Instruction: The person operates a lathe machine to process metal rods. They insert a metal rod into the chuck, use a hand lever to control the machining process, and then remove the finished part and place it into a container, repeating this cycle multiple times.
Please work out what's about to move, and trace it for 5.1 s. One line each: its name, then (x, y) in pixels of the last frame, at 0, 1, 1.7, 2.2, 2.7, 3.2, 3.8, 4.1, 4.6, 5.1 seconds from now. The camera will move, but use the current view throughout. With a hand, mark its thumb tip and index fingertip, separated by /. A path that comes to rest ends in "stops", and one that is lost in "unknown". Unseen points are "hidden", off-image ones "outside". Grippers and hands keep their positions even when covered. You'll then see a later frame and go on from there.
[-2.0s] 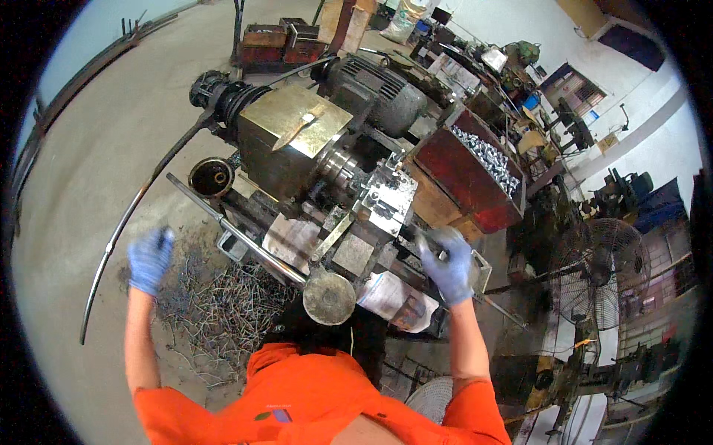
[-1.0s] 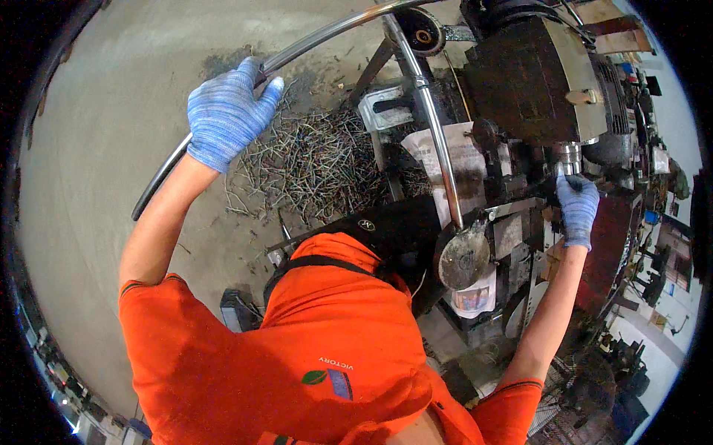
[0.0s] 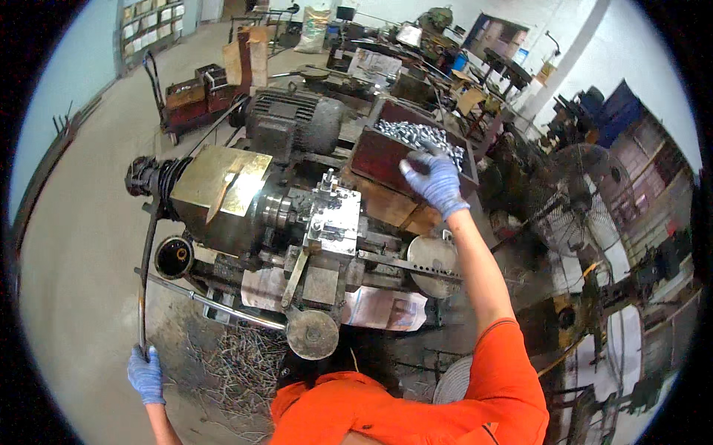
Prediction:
long curved metal lever: (143, 295) (158, 265) (158, 265) (158, 265) (158, 265) (158, 265) (141, 305) (119, 306) (104, 313) (127, 300)
wooden-handled brush: (223, 191) (223, 191) (223, 191) (223, 191) (223, 191) (223, 191) (223, 191) (223, 191) (223, 191) (234, 205)
small shiny metal part: hidden (474, 397) (488, 366) (392, 310) (349, 296) (304, 227) (290, 216) (291, 216) (295, 216) (299, 215)
left hand: (148, 349)/(139, 350) (143, 295)/(141, 290) (198, 294)/(196, 275) (387, 303)/(381, 298) (347, 284)/(347, 293) (163, 289)/(160, 284) (151, 360)/(143, 363) (113, 343)/(110, 340) (127, 266)/(117, 250) (232, 221)/(224, 206)
right hand: (405, 167)/(415, 156) (468, 398)/(474, 403) (486, 365)/(484, 368) (378, 328)/(385, 318) (345, 325)/(346, 312) (295, 241)/(312, 231) (281, 231)/(299, 223) (281, 232)/(303, 224) (303, 228)/(314, 223) (421, 314)/(425, 314)

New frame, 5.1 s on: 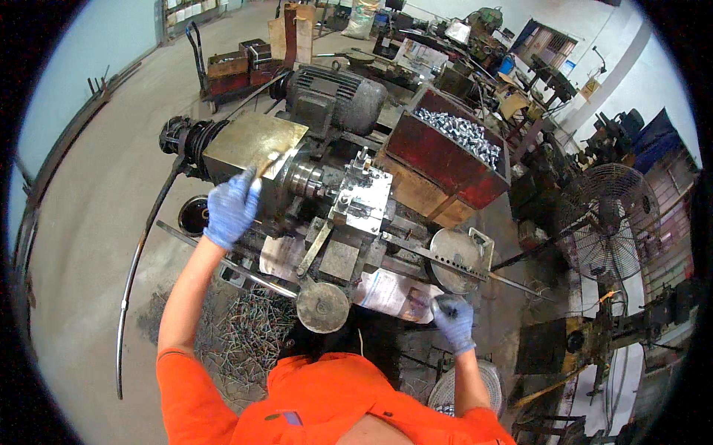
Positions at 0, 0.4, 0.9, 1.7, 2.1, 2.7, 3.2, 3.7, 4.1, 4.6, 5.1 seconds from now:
wooden-handled brush: (263, 168) (325, 193) (251, 153) stops
steel feed lever with large disc: (516, 286) (516, 286) (516, 286) (511, 298) (499, 323) (493, 340) (491, 342) (488, 343) (488, 343) (487, 345) (482, 345)
steel lever with round hub: (232, 265) (232, 265) (232, 265) (232, 265) (232, 265) (225, 261) (224, 262) (222, 262) (221, 260) stops
left hand: (259, 184)/(253, 168) (317, 209)/(315, 201) (243, 169)/(239, 157) (223, 278)/(216, 279) (215, 273)/(209, 268) (190, 228)/(192, 239) (191, 229)/(193, 241) (188, 228)/(190, 241) (189, 227)/(191, 238) (189, 227)/(190, 236) (185, 227)/(187, 233)
right hand: (433, 306)/(438, 307) (439, 312)/(442, 310) (471, 298)/(475, 301) (499, 298)/(512, 292) (502, 335)/(511, 337) (503, 384)/(509, 387) (501, 388)/(506, 394) (499, 389)/(504, 395) (497, 391)/(504, 396) (496, 392)/(501, 398) (493, 393)/(497, 398)

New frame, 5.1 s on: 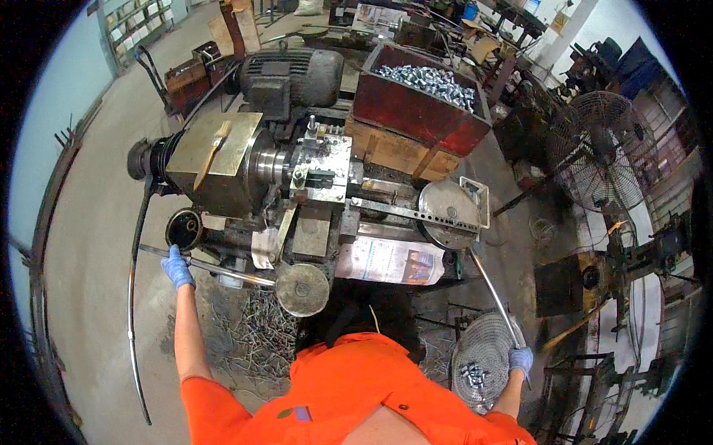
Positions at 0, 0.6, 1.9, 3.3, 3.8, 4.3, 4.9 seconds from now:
long curved metal lever: (134, 267) (134, 267) (134, 267) (134, 267) (134, 267) (134, 267) (152, 270)
steel feed lever with large disc: (496, 298) (494, 299) (492, 303) (521, 238) stops
steel lever with round hub: (207, 267) (206, 266) (207, 267) (225, 268) stops
left hand: (174, 243)/(177, 248) (173, 242)/(177, 249) (175, 244)/(178, 246) (225, 270)/(219, 271) (233, 276)/(226, 276) (108, 286)/(106, 288) (165, 298)/(151, 301)
right hand: (515, 347)/(521, 352) (513, 350)/(519, 353) (510, 354)/(515, 359) (483, 287)/(496, 286) (488, 251)/(496, 250) (285, 178)/(297, 164) (269, 184)/(288, 169)

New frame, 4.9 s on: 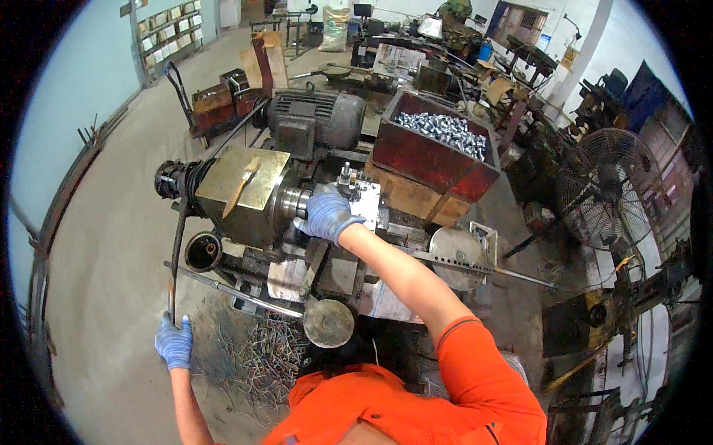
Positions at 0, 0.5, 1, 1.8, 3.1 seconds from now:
long curved metal lever: (173, 289) (183, 266) stops
small shiny metal part: hidden hidden hidden (487, 410) (346, 290)
left hand: (182, 317)/(166, 318) (258, 275)/(253, 268) (265, 272)/(263, 269) (274, 272)/(267, 270) (342, 285)/(336, 286)
right hand: (297, 222)/(314, 209) (417, 158)/(433, 143) (529, 340)/(532, 344) (489, 407)/(490, 410) (339, 314)/(340, 297)

